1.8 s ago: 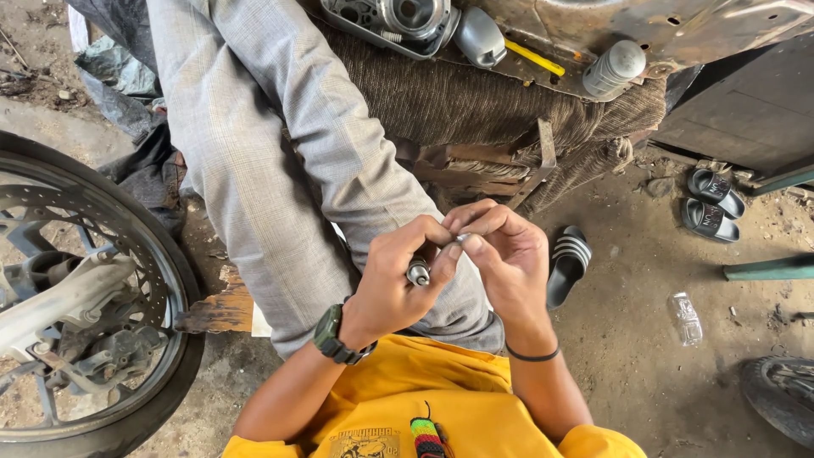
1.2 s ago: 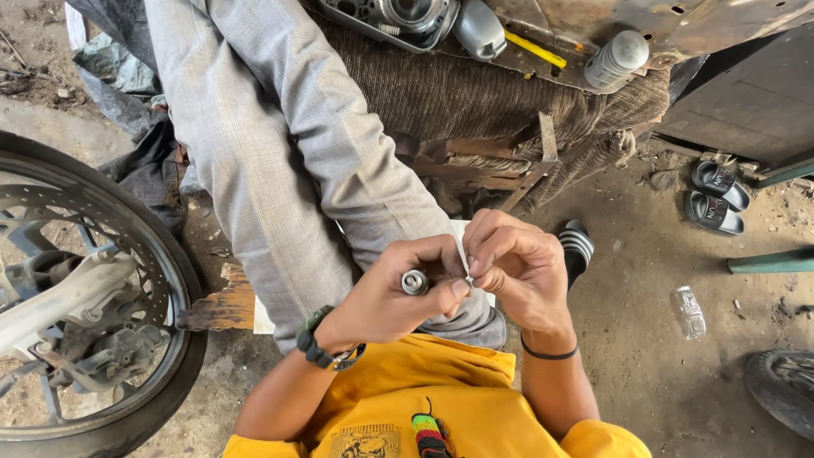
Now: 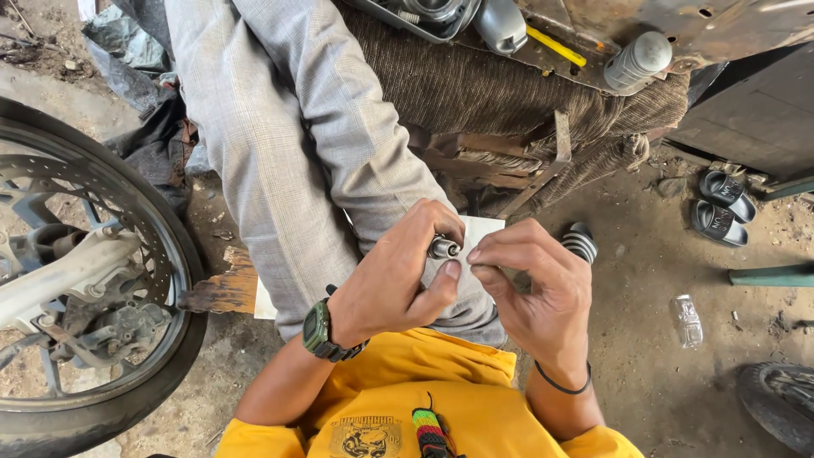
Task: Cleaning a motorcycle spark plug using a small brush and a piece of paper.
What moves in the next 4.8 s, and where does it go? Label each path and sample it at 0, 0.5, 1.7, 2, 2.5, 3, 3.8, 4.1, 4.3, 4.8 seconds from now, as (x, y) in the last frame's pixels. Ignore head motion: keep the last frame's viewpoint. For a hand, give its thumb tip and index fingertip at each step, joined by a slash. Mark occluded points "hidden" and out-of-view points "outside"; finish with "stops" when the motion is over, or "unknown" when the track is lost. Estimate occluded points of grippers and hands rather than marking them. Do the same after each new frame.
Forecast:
metal spark plug: (444, 248) (449, 246) (462, 246) (464, 244) (477, 249) (476, 242) (477, 255) (473, 259) (474, 257) (476, 248)
small folded piece of sandpaper: (483, 242) (481, 251) (506, 251) (507, 246) (499, 249) (496, 246) (505, 258) stops
left hand: (459, 259)/(462, 245) (455, 260)/(461, 241) (468, 260)/(468, 236) (467, 261)/(467, 234) (472, 258)/(469, 242) (464, 250)/(463, 245) (474, 264)/(482, 240) (464, 258)/(475, 248) (471, 259)/(479, 249) (479, 254)/(478, 257)
right hand: (476, 259)/(474, 258) (496, 252)/(491, 251) (496, 248)/(510, 240) (497, 243)/(515, 237) (506, 248)/(519, 235) (497, 247)/(518, 241) (495, 252)/(528, 263) (495, 255)/(524, 266) (499, 253)/(523, 263) (501, 253)/(530, 255)

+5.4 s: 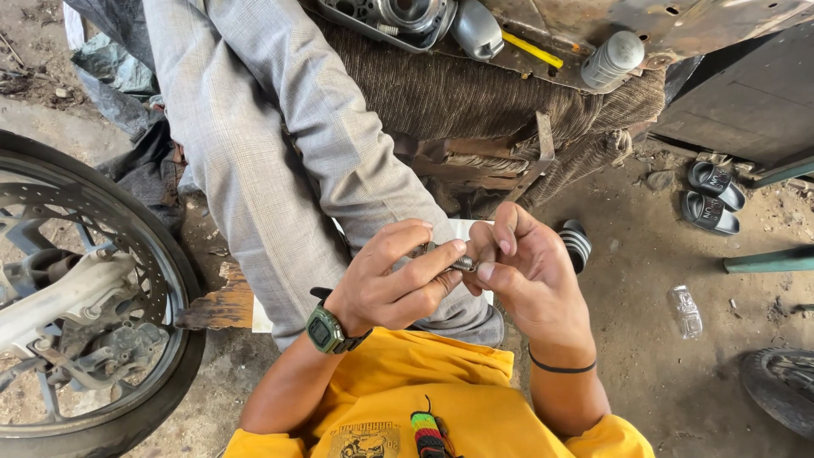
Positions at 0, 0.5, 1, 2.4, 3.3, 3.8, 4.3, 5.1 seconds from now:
small folded piece of sandpaper: (480, 265) (488, 264) (491, 264) (485, 255) (492, 259) (492, 257) (485, 250) (494, 242)
left hand: (464, 268)/(447, 278) (458, 264)/(442, 276) (449, 261)/(441, 252) (448, 252)/(453, 263) (451, 253)/(444, 250) (454, 255)/(450, 248) (445, 247)/(445, 242) (457, 257)/(450, 242)
right hand: (477, 269)/(507, 257) (479, 260)/(518, 285) (477, 262)/(516, 282) (477, 257)/(512, 245) (475, 253)/(518, 278) (476, 249)/(515, 273) (476, 250)/(511, 263) (479, 239)/(516, 253)

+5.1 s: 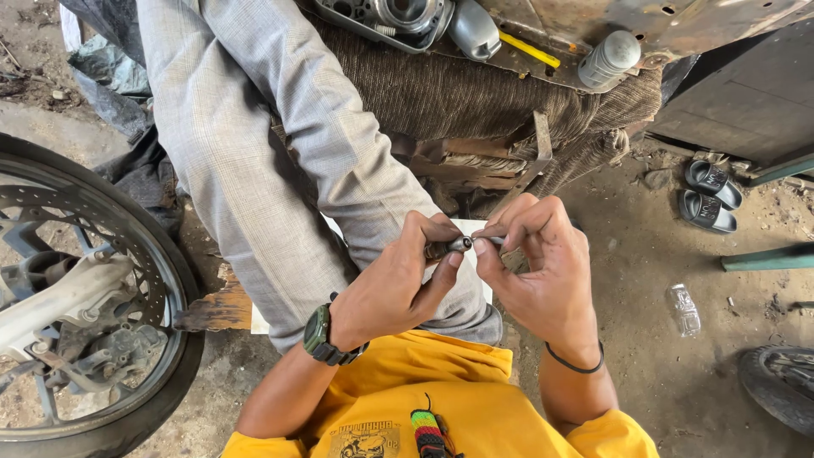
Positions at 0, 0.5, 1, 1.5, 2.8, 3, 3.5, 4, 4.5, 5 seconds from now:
left hand: (455, 254)/(448, 239) (456, 247)/(451, 229) (456, 234)/(447, 247) (452, 239)/(439, 257) (456, 252)/(455, 243) (454, 246)/(458, 239) (451, 236)/(461, 230) (464, 241)/(462, 241) (462, 247)/(463, 247) (456, 249)/(456, 245)

